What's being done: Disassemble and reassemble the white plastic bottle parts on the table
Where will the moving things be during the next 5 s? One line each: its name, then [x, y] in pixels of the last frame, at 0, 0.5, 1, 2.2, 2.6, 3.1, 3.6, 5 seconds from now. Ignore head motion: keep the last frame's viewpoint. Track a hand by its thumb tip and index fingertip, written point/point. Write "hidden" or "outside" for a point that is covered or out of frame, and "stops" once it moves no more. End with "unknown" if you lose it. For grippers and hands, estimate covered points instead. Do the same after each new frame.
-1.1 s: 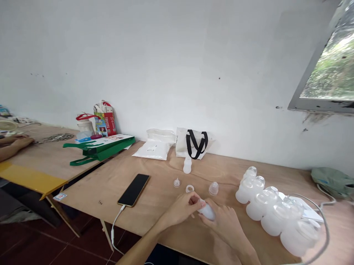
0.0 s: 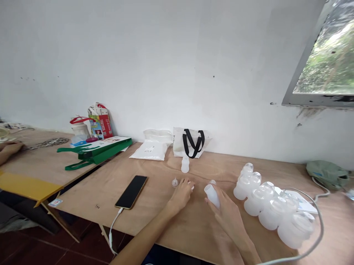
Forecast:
white plastic bottle body: [212, 196] [213, 194] [195, 170] [192, 164] stops
white plastic bottle body: [253, 204] [253, 204] [253, 204] [254, 203] [232, 198] [204, 208] [204, 218] [203, 213]
white screw ring: hidden hidden hidden hidden [225, 200] [198, 201] [198, 212] [196, 205]
clear dome cap: hidden hidden hidden hidden [220, 202] [194, 197] [193, 209] [192, 202]
left hand: [189, 191]/[195, 188] [213, 192]/[213, 184] [199, 170]/[199, 163] [212, 165]/[211, 157] [234, 207]/[223, 182] [198, 201]/[199, 191] [199, 220]/[198, 208] [198, 204]/[198, 204]
right hand: [211, 198]/[209, 187] [211, 196]/[217, 194] [225, 189]/[224, 182] [258, 192]/[262, 187] [232, 198]/[231, 190] [197, 210]/[195, 199] unknown

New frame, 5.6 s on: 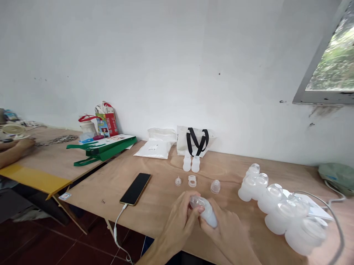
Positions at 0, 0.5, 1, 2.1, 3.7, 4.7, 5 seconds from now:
white plastic bottle body: [208, 213] [237, 199] [240, 198] [209, 214] [215, 210] [213, 198] [214, 196]
white screw ring: [201, 205] [233, 190] [236, 189] [204, 209] [210, 206] [207, 189] [199, 178]
clear bottle nipple: hidden [231, 185] [233, 185] [201, 205] [179, 178] stops
clear dome cap: [195, 202] [213, 172] [218, 183] stops
left hand: [203, 207]/[202, 202] [216, 173]/[212, 173] [223, 180]/[217, 173] [203, 201]/[202, 207] [184, 175]/[185, 174] [215, 190]/[212, 185] [207, 178]/[199, 183]
right hand: [203, 213]/[204, 216] [225, 194]/[228, 196] [230, 195]/[233, 199] [209, 216]/[210, 217] [210, 213]/[212, 214] [212, 200]/[210, 196] [218, 198]/[214, 191]

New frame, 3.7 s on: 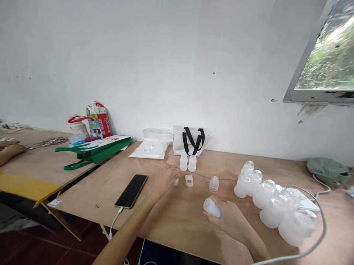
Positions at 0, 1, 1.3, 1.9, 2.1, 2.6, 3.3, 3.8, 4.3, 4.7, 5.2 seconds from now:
white plastic bottle body: [212, 208] [210, 196] [211, 194] [219, 194] [220, 193] [219, 193] [216, 165] [203, 162] [201, 163] stops
white screw ring: [207, 205] [204, 187] [196, 177] [192, 177] [191, 178] stops
left hand: [181, 174]/[181, 174] [211, 188]/[209, 183] [204, 177]/[196, 182] [194, 182]/[195, 175] [199, 182]/[197, 173] [178, 179]/[175, 173] [178, 176]/[179, 178] [178, 176]/[180, 177] [178, 179]/[177, 176] [178, 180]/[176, 174] [174, 180]/[173, 173]
right hand: [207, 211]/[210, 212] [209, 198]/[207, 195] [214, 196]/[211, 189] [215, 194]/[217, 191] [215, 194]/[217, 192] [213, 194]/[215, 188] [211, 166]/[215, 160] [201, 159]/[203, 156] unknown

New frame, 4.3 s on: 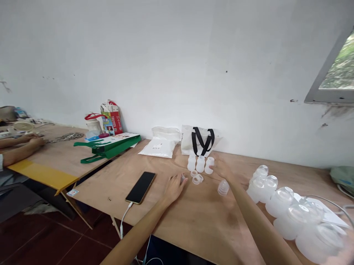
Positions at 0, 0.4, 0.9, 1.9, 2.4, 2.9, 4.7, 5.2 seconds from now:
white plastic bottle body: [254, 191] [254, 191] [251, 191] [207, 219] [216, 236] [207, 218] hidden [257, 205]
white screw ring: hidden hidden hidden [204, 209] [205, 215] [202, 209] hidden [252, 191]
clear dome cap: hidden hidden hidden [201, 203] [199, 209] [198, 206] [190, 199] [226, 176]
left hand: [186, 179]/[185, 175] [186, 180]/[184, 174] [183, 180]/[182, 172] [206, 205]/[205, 208] [209, 216]/[206, 214] [205, 214]/[206, 205] [185, 182]/[178, 196] [231, 179]/[225, 178]

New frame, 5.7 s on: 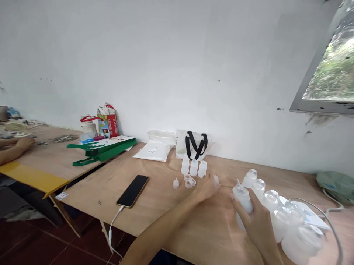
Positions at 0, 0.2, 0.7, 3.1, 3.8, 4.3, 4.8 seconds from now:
white plastic bottle body: [243, 206] [239, 204] [213, 219] [217, 213] [216, 209] [215, 201] [220, 202]
white screw ring: [241, 192] [235, 192] [208, 215] [212, 208] [210, 203] [202, 182] hidden
clear bottle nipple: [239, 186] [232, 187] [204, 211] hidden [176, 181] stops
right hand: [232, 195]/[235, 195] [227, 197]/[230, 199] [209, 220]/[211, 221] [213, 214]/[216, 219] [210, 211]/[212, 197] [215, 201]/[215, 185] [214, 200]/[218, 187]

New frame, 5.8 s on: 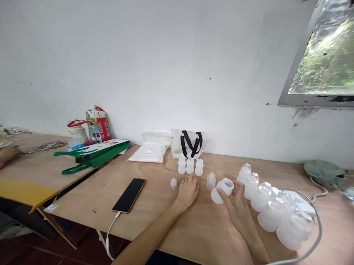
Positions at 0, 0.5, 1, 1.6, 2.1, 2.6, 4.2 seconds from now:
white plastic bottle body: [222, 191] [214, 162] [209, 167] [206, 164] [206, 164] [206, 166] [208, 164]
white tote bag with black handles: [187, 144] [187, 144] [187, 144] [187, 144] [187, 144] [187, 144] [169, 146]
left hand: [196, 186]/[196, 183] [196, 185]/[196, 187] [198, 186]/[197, 187] [198, 187]/[198, 189] [197, 187]/[198, 189] [192, 167]/[195, 161] [160, 132]/[158, 133]
right hand: [220, 188]/[227, 185] [213, 158]/[216, 157] [207, 162]/[209, 159] [204, 159]/[202, 156] [200, 164]/[200, 159] [203, 157]/[201, 152] [209, 197]/[202, 198]

